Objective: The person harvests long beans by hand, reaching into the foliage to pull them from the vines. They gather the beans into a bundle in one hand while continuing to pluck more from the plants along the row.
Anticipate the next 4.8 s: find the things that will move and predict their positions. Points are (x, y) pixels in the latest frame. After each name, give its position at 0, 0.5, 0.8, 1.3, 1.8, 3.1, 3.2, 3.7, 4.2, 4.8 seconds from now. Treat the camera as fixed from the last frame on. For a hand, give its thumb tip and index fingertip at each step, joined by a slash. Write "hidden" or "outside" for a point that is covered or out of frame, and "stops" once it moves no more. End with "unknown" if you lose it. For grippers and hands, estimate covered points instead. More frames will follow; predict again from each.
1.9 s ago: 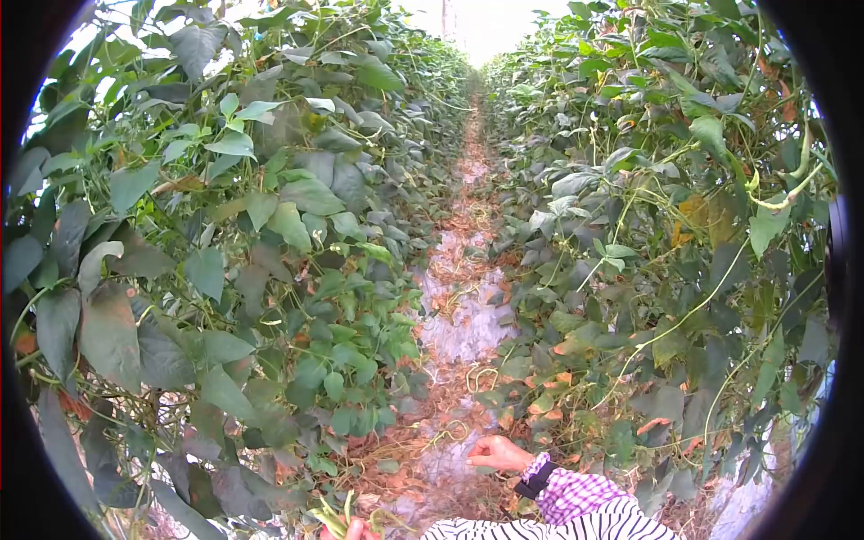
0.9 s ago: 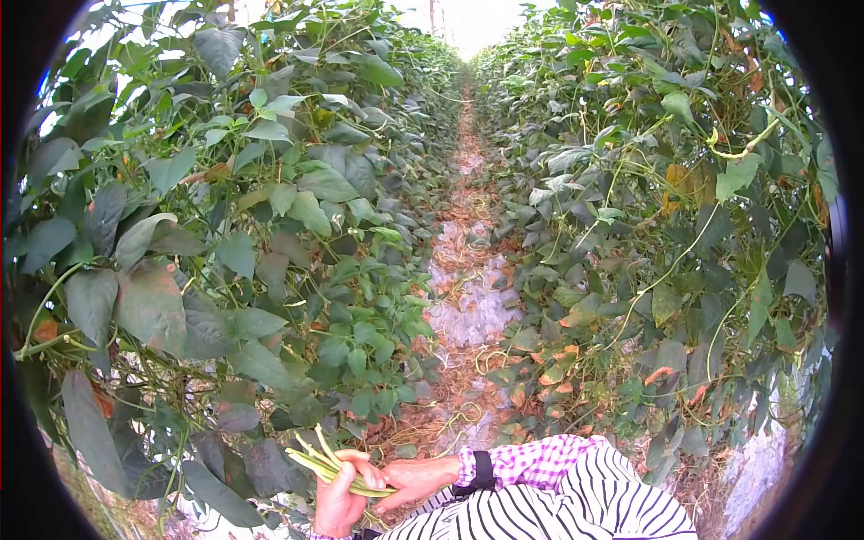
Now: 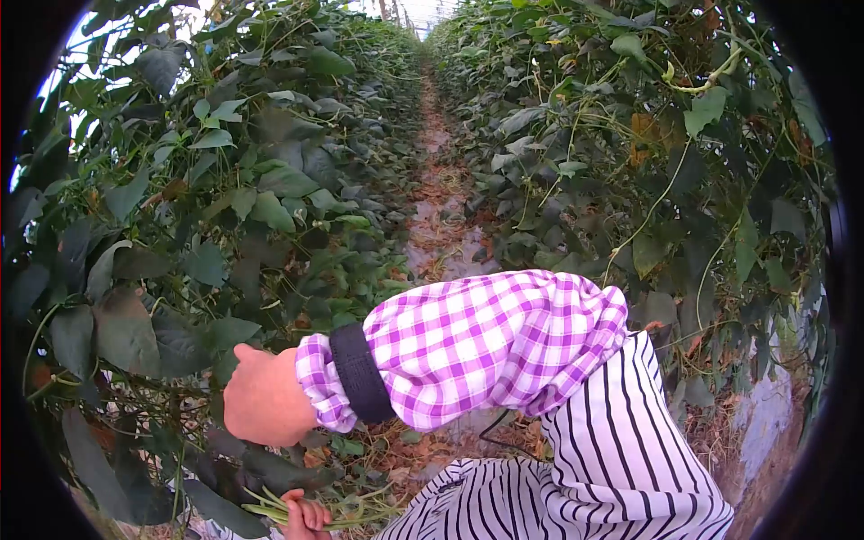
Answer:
bundle of long green beans: (297, 514) (282, 493) (265, 487) (289, 504) hidden (455, 285) (498, 279) (515, 200) (663, 308) (559, 406)
left hand: (286, 500)/(300, 491) (148, 477)/(152, 470) (118, 455)/(130, 453) (285, 501)/(295, 493) (318, 497)/(335, 495) (424, 331)/(419, 321) (460, 318)/(463, 303) (635, 418)/(635, 410) (629, 445)/(633, 433) (533, 419)/(529, 409)
right hand: (288, 432)/(273, 420) (277, 527)/(260, 515) outside (340, 510)/(319, 495) (361, 506)/(341, 487) (546, 417)/(544, 403) (545, 417)/(544, 402) (547, 407)/(547, 396) (675, 317)/(674, 301) (540, 414)/(534, 407)

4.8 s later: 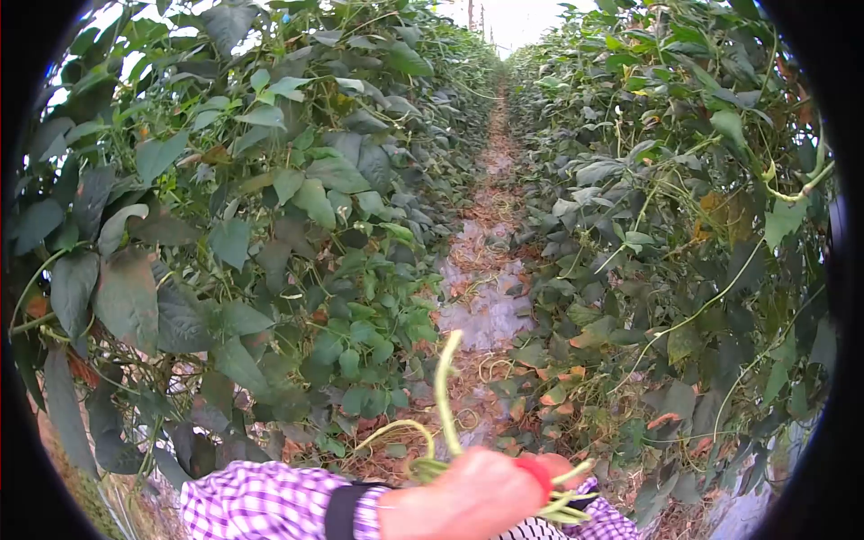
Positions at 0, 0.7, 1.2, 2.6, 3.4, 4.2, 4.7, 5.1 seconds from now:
bundle of long green beans: (533, 497) (349, 473) (353, 468) (283, 499) outside (280, 538) outside outside
left hand: (503, 501)/(502, 491) (370, 463)/(391, 454) (374, 461)/(385, 448) (291, 485)/(309, 493) outside outside outside outside
right hand: (523, 476)/(520, 466) (426, 481)/(408, 436) (384, 498)/(385, 493) (486, 418)/(483, 408) (469, 421)/(466, 421) (420, 459)/(434, 468) (405, 506)/(409, 496) (403, 522)/(418, 520)

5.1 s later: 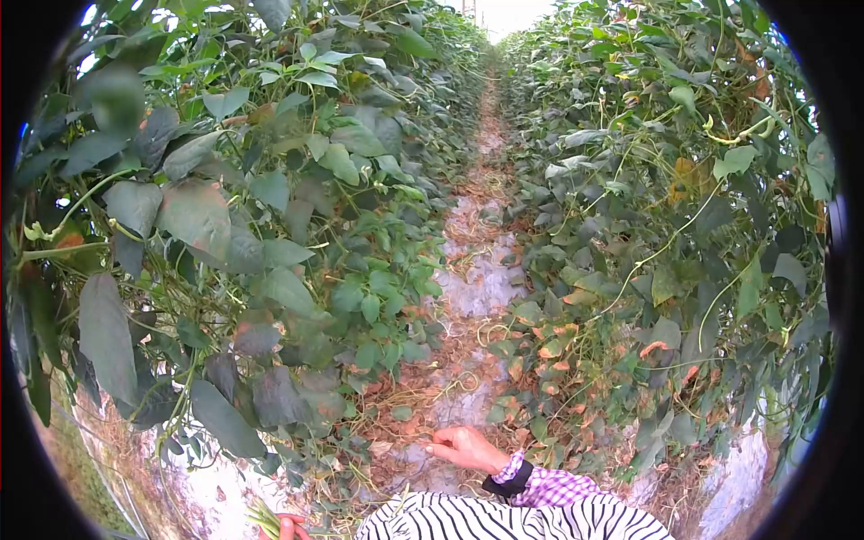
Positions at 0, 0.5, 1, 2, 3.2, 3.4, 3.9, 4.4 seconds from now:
bundle of long green beans: (273, 522) (274, 528) (273, 518) (274, 526) (293, 535) (300, 538) outside outside
left hand: (287, 519)/(301, 521) (291, 526)/(306, 528) (287, 514)/(304, 515) (288, 521)/(304, 525) (306, 528)/(320, 530) (310, 532)/(326, 533) outside outside
right hand: (431, 449)/(443, 449) (438, 445)/(435, 439) (440, 445)/(435, 426) (436, 443)/(432, 430) (445, 453)/(442, 442) (448, 455)/(445, 445) (450, 472)/(446, 464) (433, 510)/(428, 504)

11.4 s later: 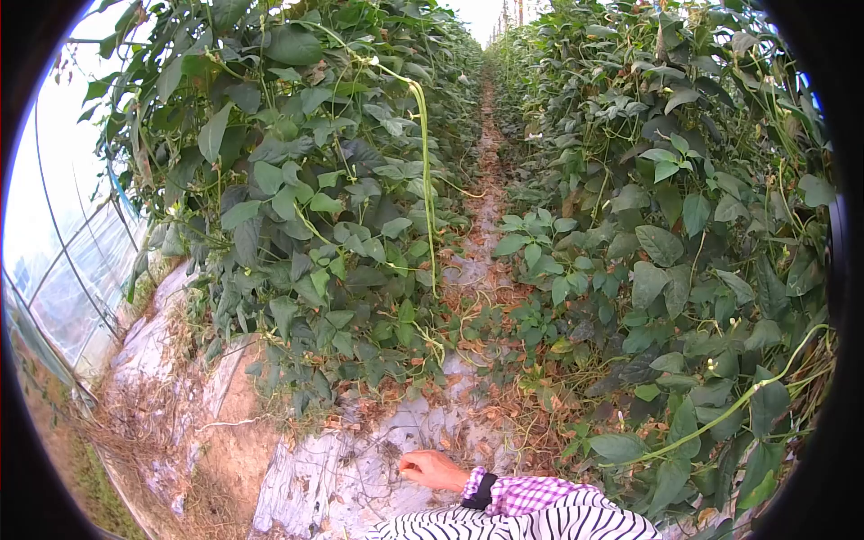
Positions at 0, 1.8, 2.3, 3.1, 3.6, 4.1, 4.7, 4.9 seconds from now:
bundle of long green beans: hidden hidden hidden outside outside (327, 494) (284, 500) (286, 505)
long green bean: (428, 182) (428, 182) (428, 182) (435, 214) (451, 388) (372, 528) (366, 536) (353, 523)

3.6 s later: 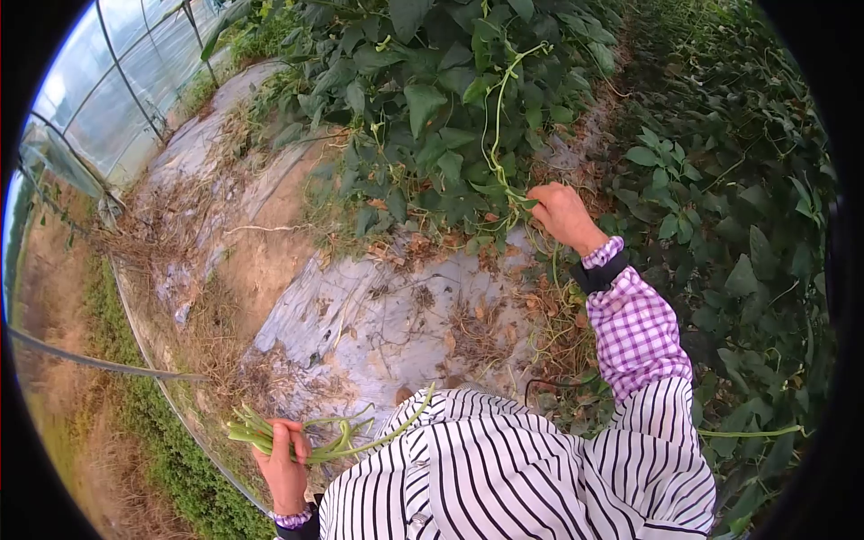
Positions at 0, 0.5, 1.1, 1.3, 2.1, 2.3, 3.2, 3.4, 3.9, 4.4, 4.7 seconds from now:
bundle of long green beans: (277, 439) (408, 349) (360, 351) (368, 363) (509, 345) (549, 348) (488, 303) (538, 333) (560, 380) (519, 346) (495, 335)
long green bean: (555, 263) (418, 394) (423, 407) (416, 388) hidden hidden hidden hidden hidden hidden hidden
long green bean: (740, 433) (740, 433) (740, 433) (740, 433) (740, 433) (740, 433) (675, 475) (651, 423) hidden hidden hidden
left hand: (279, 423)/(295, 429) (411, 363)/(404, 361) (393, 363)/(394, 358) (388, 355)/(395, 347) (534, 369)/(534, 356) (561, 369)/(556, 361) (511, 308)/(504, 323) (551, 362)/(544, 361) (572, 405)/(561, 406) (538, 357)/(514, 369) (516, 350)/(493, 361)
right hand: (526, 208)/(532, 208) (422, 359)/(431, 358) (411, 385)/(428, 380) (420, 350)/(436, 344) (553, 359)/(567, 349) (649, 389)/(671, 379) (753, 455)/(763, 439) (699, 426)/(707, 399) unknown

